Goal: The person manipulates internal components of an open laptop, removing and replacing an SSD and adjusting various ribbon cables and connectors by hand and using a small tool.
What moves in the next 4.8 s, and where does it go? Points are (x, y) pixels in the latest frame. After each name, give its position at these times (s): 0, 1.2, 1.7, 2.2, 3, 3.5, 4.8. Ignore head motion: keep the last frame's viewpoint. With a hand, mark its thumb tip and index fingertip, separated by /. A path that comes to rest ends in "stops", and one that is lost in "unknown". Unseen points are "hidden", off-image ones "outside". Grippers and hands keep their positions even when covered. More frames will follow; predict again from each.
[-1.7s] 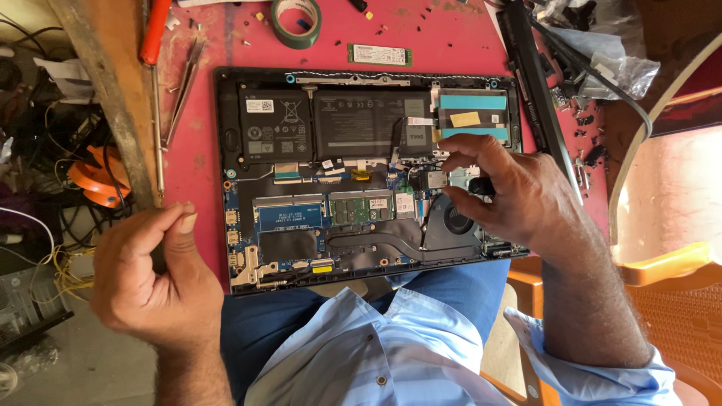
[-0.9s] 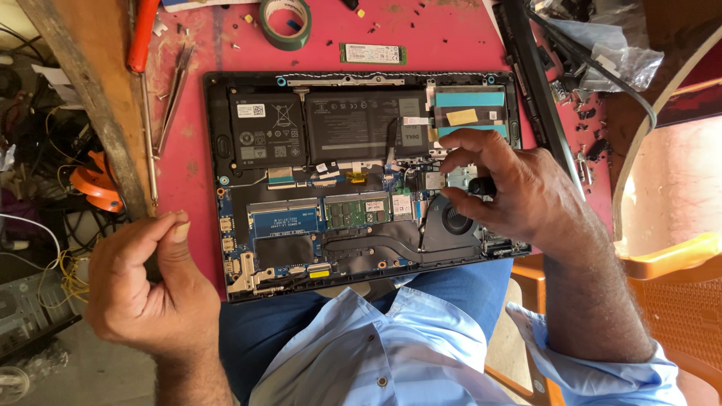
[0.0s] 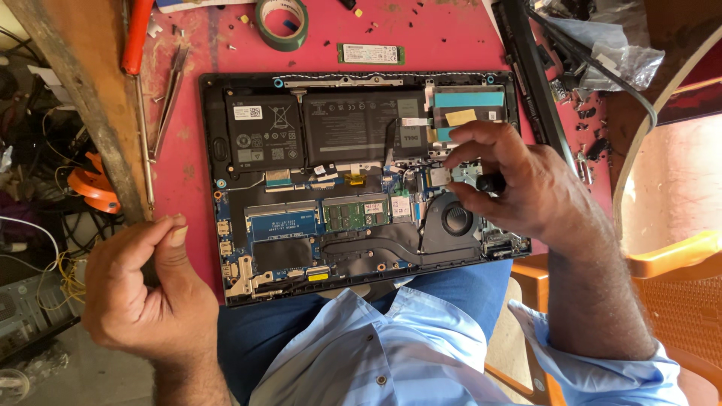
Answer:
small square M.2 SSD: (440, 177) (588, 222) (582, 213) (582, 213) (582, 213) hidden hidden
copper SSD bracket plate: (460, 175) (583, 219) (580, 213) (580, 213) (580, 213) hidden hidden
small black screwdriver: (490, 183) (638, 249) (719, 283) hidden hidden (515, 96) (392, 24)
right hand: (459, 188)/(469, 135) (598, 241)/(645, 198) (660, 257)/(708, 237) (549, 288)/(568, 284) (426, 368)/(417, 353) (474, 97)/(481, 69) (387, 46)/(379, 23)

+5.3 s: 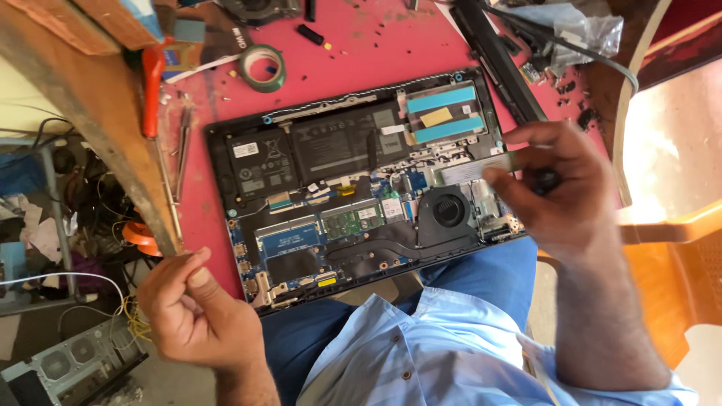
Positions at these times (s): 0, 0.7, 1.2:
long green M.2 SSD with white label: (474, 170) (446, 179) (445, 180)
small black screwdriver: (545, 180) (509, 179) (506, 179)
right hand: (487, 170)/(507, 140) (459, 182)/(476, 162) (457, 183)/(475, 163)

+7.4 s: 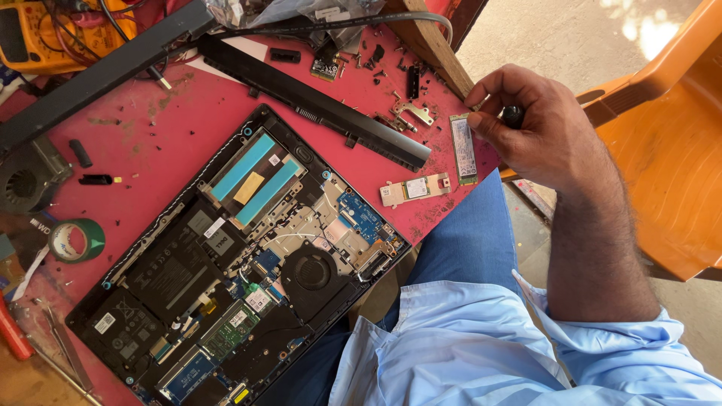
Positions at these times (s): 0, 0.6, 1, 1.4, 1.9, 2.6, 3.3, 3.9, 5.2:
long green M.2 SSD with white label: (464, 149) (454, 129) stops
small square M.2 SSD: (416, 188) (416, 188) (411, 181) (410, 180) (415, 188) (302, 244) (272, 240) (272, 241) (259, 252)
small black screwdriver: (512, 116) (526, 126) (449, 194) (438, 193) (447, 202) (334, 233) (287, 221) (286, 220) (272, 245)
right hand: (473, 121)/(475, 107) (481, 131)/(487, 122) (419, 197)/(398, 175) (414, 195)/(395, 174) (417, 207)/(393, 176) (304, 248)/(295, 232) (268, 244)/(265, 231) (267, 245)/(263, 225) (259, 254)/(247, 244)

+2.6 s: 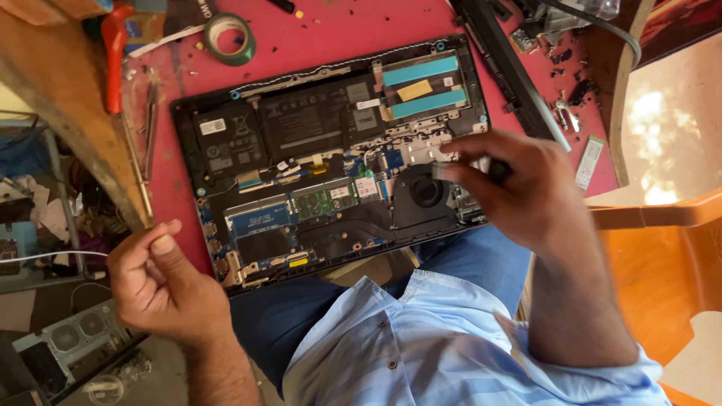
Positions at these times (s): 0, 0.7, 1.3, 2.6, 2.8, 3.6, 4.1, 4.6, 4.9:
small square M.2 SSD: (441, 170) (397, 157) (396, 157) (388, 157) (390, 157) (388, 158) (383, 156) (390, 151) (392, 150)
small black screwdriver: (498, 170) (439, 144) (440, 142) (424, 153) (422, 155) (416, 163) (419, 196) (439, 192) (521, 190)
left hand: (158, 233)/(163, 233) (155, 235)/(159, 233) (158, 234)/(163, 230) (178, 225)/(181, 223) (178, 225)/(181, 225) (175, 224)/(179, 224) (161, 232)/(162, 235) (394, 200)/(395, 188) (399, 197)/(392, 194)
right hand: (453, 171)/(455, 153) (403, 155)/(405, 143) (400, 156)/(409, 137) (401, 155)/(395, 141) (402, 160)/(395, 142) (402, 163)/(387, 149) (429, 199)/(417, 146) (440, 203)/(425, 136) (486, 180)/(489, 141)

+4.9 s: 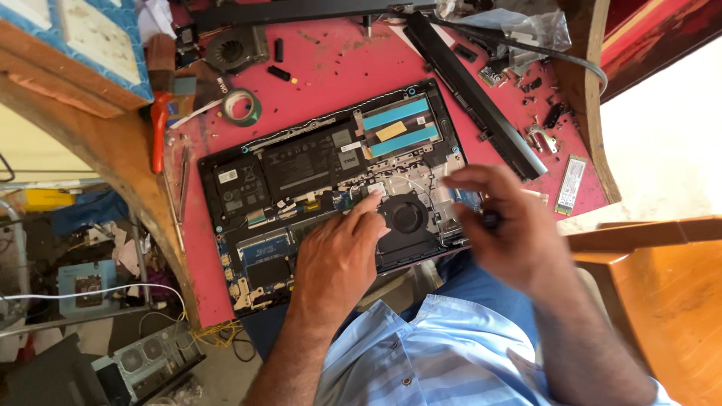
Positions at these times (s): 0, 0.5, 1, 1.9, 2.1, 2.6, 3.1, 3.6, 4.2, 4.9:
copper SSD bracket plate: (537, 196) (513, 196) (512, 195) (520, 209) (527, 200) (454, 163) (431, 173) (420, 178) (409, 182) (403, 184)
small black screwdriver: (491, 220) (566, 209) (571, 219) (572, 214) (591, 216) (515, 150) (476, 146) (463, 148) (452, 151) (447, 153)
right hand: (459, 212)/(457, 178) (535, 200)/(537, 177) (540, 212)/(543, 192) (538, 218)/(549, 210) (547, 211)/(553, 200) (481, 165)/(477, 158) (449, 168)/(444, 161) (435, 171)/(430, 164) (428, 172)/(425, 166) (422, 172)/(418, 167)

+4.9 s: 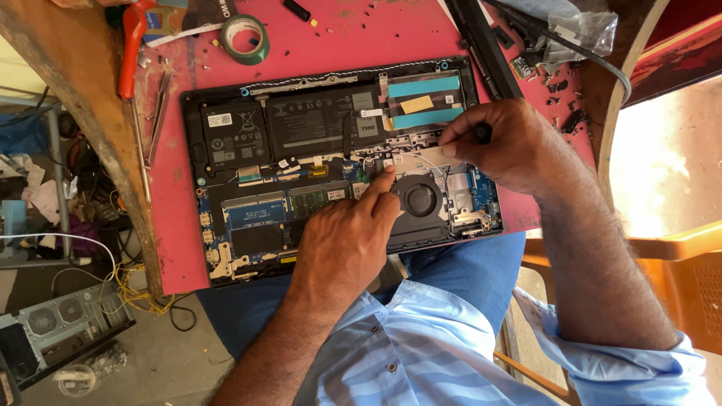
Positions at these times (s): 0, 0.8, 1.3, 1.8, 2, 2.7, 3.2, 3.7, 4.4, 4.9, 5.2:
copper SSD bracket plate: (424, 160) (438, 173) (433, 161) (433, 158) (433, 157) (437, 158) (436, 158) (435, 160) (425, 159) (424, 160) (426, 166)
small black screwdriver: (481, 133) (504, 151) (494, 141) (494, 135) (493, 132) (497, 131) (495, 129) (496, 132) (477, 131) (474, 144) (476, 163)
right hand: (449, 150)/(444, 144) (469, 165)/(463, 158) (464, 156)/(459, 147) (467, 148)/(459, 140) (464, 146)/(459, 138) (466, 149)/(461, 141) (464, 147)/(460, 142) (466, 148)/(460, 144) (449, 148)/(445, 143) (449, 153)/(443, 144) (453, 169)/(436, 156)

